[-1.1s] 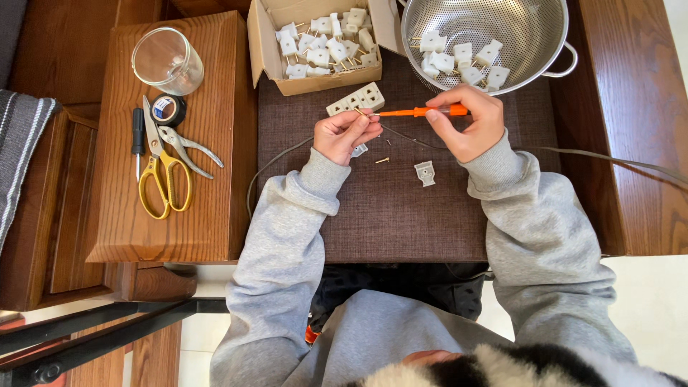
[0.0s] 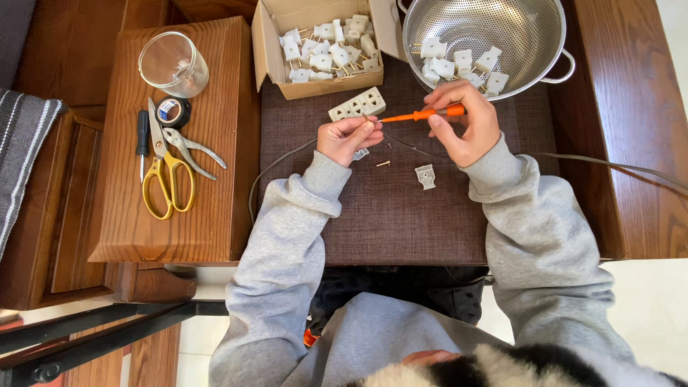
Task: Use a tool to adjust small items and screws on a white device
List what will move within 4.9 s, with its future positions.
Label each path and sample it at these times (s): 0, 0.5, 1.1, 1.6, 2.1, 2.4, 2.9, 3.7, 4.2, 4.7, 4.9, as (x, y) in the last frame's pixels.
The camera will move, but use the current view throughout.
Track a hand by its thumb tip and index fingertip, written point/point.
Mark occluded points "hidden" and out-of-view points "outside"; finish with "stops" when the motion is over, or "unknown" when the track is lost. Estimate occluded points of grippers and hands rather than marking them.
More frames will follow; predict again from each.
orange screwdriver: (423, 115) (425, 116) (423, 118) (423, 115) (422, 119) (418, 120) (417, 123) (413, 122) stops
right hand: (432, 112)/(437, 108) (434, 108)/(439, 107) (435, 104)/(439, 116) (429, 112)/(434, 109) (428, 114)/(435, 108) (426, 118)/(432, 113) (422, 126)/(423, 120) (418, 123)/(421, 115) (414, 124)/(416, 119) (417, 124)/(418, 121) (410, 128)/(412, 120)

